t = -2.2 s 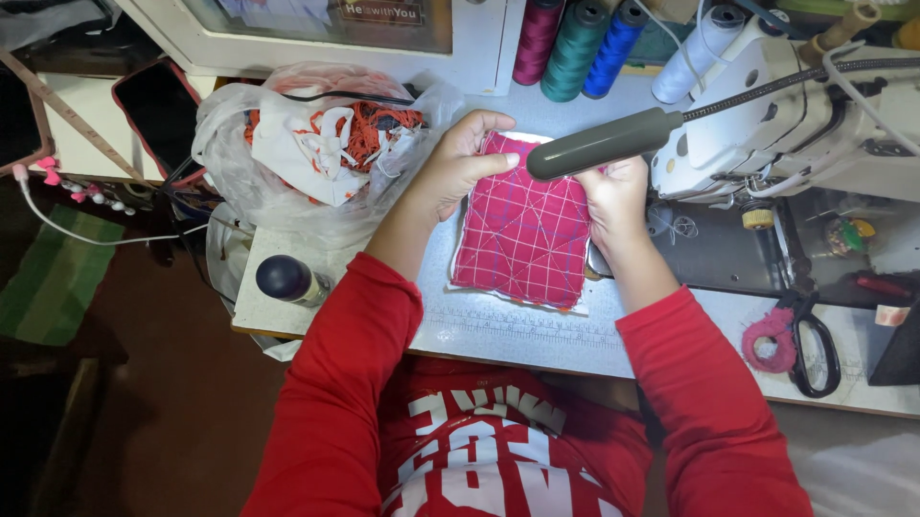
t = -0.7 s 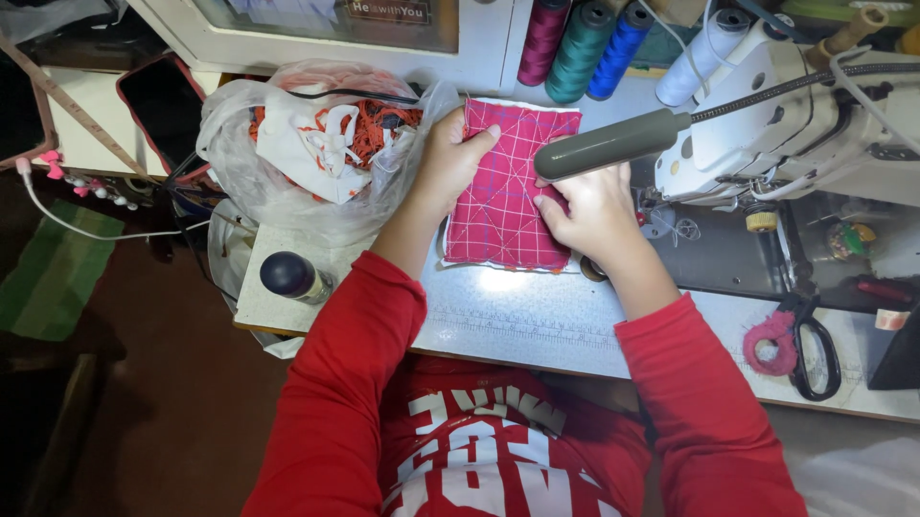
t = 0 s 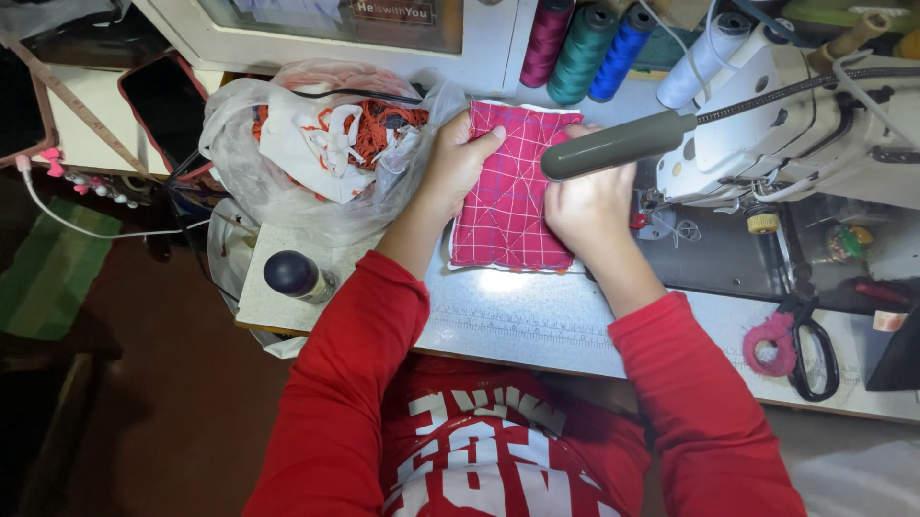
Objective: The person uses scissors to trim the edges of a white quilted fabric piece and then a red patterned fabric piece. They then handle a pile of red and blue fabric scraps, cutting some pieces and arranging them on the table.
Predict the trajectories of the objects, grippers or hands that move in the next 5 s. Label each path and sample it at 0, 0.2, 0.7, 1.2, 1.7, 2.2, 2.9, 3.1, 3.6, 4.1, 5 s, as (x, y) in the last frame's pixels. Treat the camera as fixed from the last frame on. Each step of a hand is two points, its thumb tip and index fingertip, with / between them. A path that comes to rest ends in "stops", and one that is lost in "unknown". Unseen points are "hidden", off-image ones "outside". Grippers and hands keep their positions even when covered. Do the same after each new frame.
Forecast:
pink quilted fabric piece: (513, 191) (516, 194) (510, 244) (510, 247) (511, 250) (510, 252) (509, 256) (506, 260) (503, 268) (501, 273) (501, 276)
left hand: (502, 126)/(504, 116) (510, 132)/(509, 121) (541, 182)/(547, 167) (538, 167)/(541, 165) (542, 179)/(540, 173) (534, 166)/(538, 165) (541, 168)/(540, 147) (548, 176)/(542, 144) (555, 179)/(542, 131) (553, 185)/(535, 120) (556, 191)/(536, 120)
right hand: (559, 172)/(557, 145) (597, 154)/(594, 134) (559, 169)/(559, 147) (550, 172)/(547, 167) (548, 173)/(549, 171) (547, 177)/(545, 176) (542, 187)/(538, 172) (527, 192)/(525, 165) (527, 190)/(512, 166) (525, 195)/(505, 167) (522, 194)/(504, 165)

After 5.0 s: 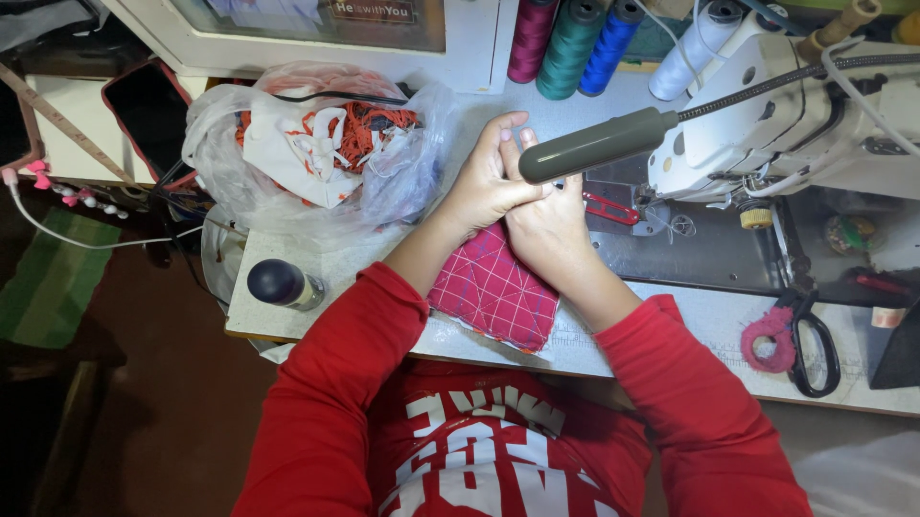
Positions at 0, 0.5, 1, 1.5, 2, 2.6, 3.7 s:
pink quilted fabric piece: (494, 276) (495, 276) (496, 277) (497, 277) (500, 271) (513, 250) (510, 269)
left hand: (547, 188)/(525, 116) (551, 187)/(524, 118) (546, 187)/(526, 118) (546, 185)/(527, 117) (545, 175)/(528, 121) (528, 161)/(526, 172) (532, 167)/(529, 163)
right hand: (513, 192)/(494, 163) (510, 193)/(492, 164) (510, 196)/(494, 166) (511, 197)/(497, 166) (520, 193)/(511, 161) (550, 170)/(550, 179) (533, 207)/(532, 183)

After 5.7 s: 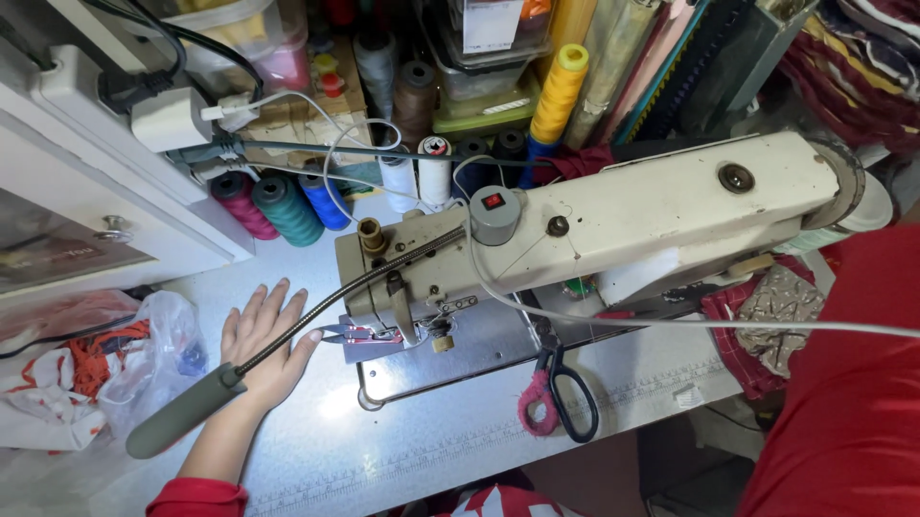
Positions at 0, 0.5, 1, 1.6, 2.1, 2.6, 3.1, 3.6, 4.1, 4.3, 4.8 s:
white fabric piece: (43, 406) (43, 406) (43, 406) (1, 396) outside outside (223, 435) (304, 417) (332, 419) (333, 405) (284, 366)
red thread snips: (362, 336) (362, 336) (362, 336) (362, 336) (362, 336) (362, 336) (362, 336) (343, 342) (445, 352) (458, 346) (493, 331)
left hand: (318, 332)/(304, 295) (325, 311)/(311, 267) (216, 346)/(208, 330) (218, 432)/(199, 421) (229, 431)/(194, 389) (218, 425)/(190, 404) (230, 401)/(180, 364) (200, 405)/(185, 392) (293, 399)/(304, 378) (301, 371)/(313, 358) (278, 331)/(286, 339)

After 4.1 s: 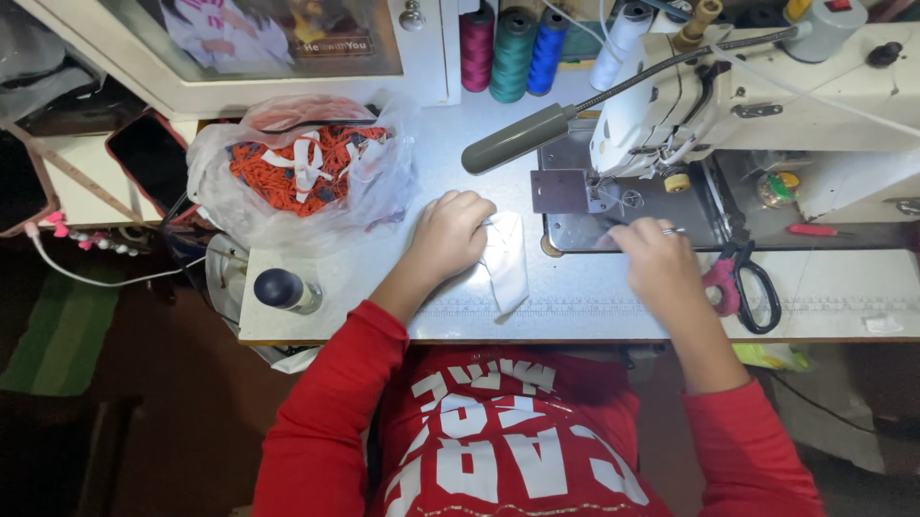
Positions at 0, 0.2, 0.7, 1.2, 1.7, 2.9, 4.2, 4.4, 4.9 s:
white fabric piece: (502, 261) (506, 248) (472, 201) (491, 206) (495, 206) (482, 227) (492, 207) (493, 206) (489, 221)
red thread snips: (621, 224) (638, 220) (685, 209) stops
left hand: (478, 231)/(491, 215) (494, 205)/(502, 200) (479, 167)/(485, 176) (468, 157)/(474, 163) (473, 177)/(469, 182) (446, 197)/(468, 178) (481, 190)/(484, 166) (481, 190)/(485, 165) (479, 191)/(464, 158)
right hand: (638, 249)/(615, 236) (646, 228)/(639, 216) (486, 208)/(495, 200) (507, 210)/(514, 217) (556, 176)/(544, 151) (530, 197)/(521, 187) (474, 236)/(474, 233) (474, 234)/(479, 234) (401, 152)/(404, 148)

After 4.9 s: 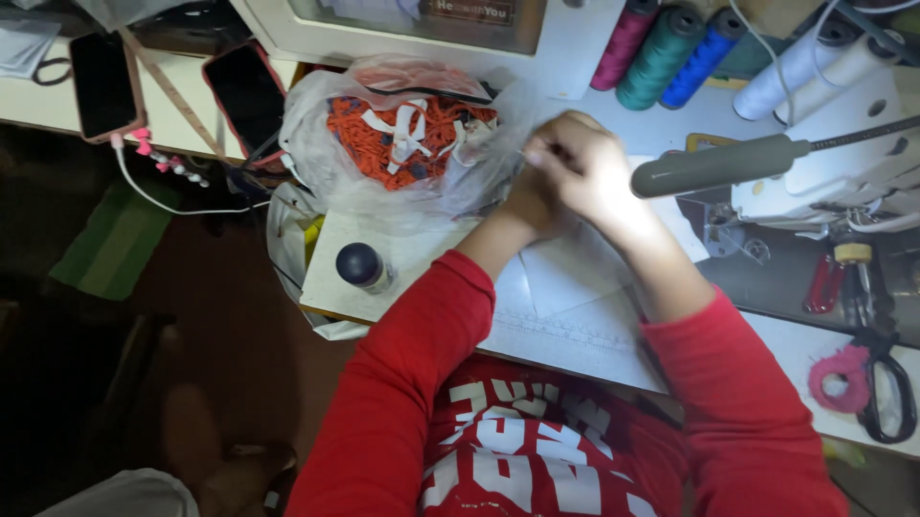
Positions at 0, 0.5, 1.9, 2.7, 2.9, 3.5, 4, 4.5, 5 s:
white fabric piece: (597, 258) (597, 258) (624, 342) (617, 286) (623, 293) (657, 277) (599, 272) stops
small red fabric strand: hidden hidden (608, 369) (608, 369) (602, 348) (584, 288) (558, 211) hidden hidden
left hand: (582, 209)/(573, 168) (585, 190)/(590, 166) (617, 178)/(632, 222) (624, 222)/(650, 212) (617, 243)/(643, 228) (614, 212)/(633, 195) (614, 225)/(634, 194) (598, 236)/(624, 190) (581, 202)/(599, 173)
right hand: (524, 153)/(527, 149) (492, 156)/(487, 143) (637, 230)/(635, 228) (662, 283)/(652, 233) (673, 291)/(662, 237) (602, 290)/(601, 280) (548, 205)/(553, 199) (494, 151)/(481, 133) (584, 215)/(580, 182)

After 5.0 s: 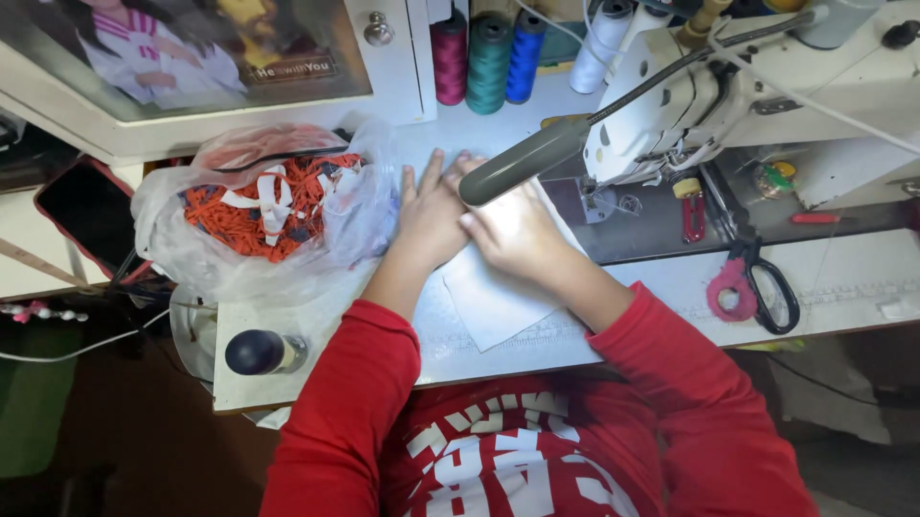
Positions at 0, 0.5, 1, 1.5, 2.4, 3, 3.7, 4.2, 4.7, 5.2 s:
pile of red and blue fabric scraps: (266, 205) (266, 205) (254, 211) (279, 193) (286, 206) (301, 189) (304, 197) (310, 192) (339, 200) (338, 209)
clump of red scraps with white strips: hidden hidden hidden hidden hidden hidden hidden (376, 146) (478, 215) (479, 224)
left hand: (470, 203)/(479, 171) (475, 198)/(473, 175) (496, 194)/(486, 165) (498, 213)/(486, 182) (265, 225)/(253, 184) (295, 233)/(293, 187) (296, 224)/(283, 178) (299, 225)/(292, 187) (329, 233)/(301, 187) (341, 239)/(306, 191)
right hand: (465, 217)/(454, 187) (480, 220)/(473, 191) (291, 243)/(254, 200) (308, 146)/(293, 142) (337, 199)/(311, 161) (333, 130)/(313, 124) (356, 169)/(316, 142) (397, 133)/(362, 108) (503, 208)/(484, 179) (519, 292)/(493, 241)

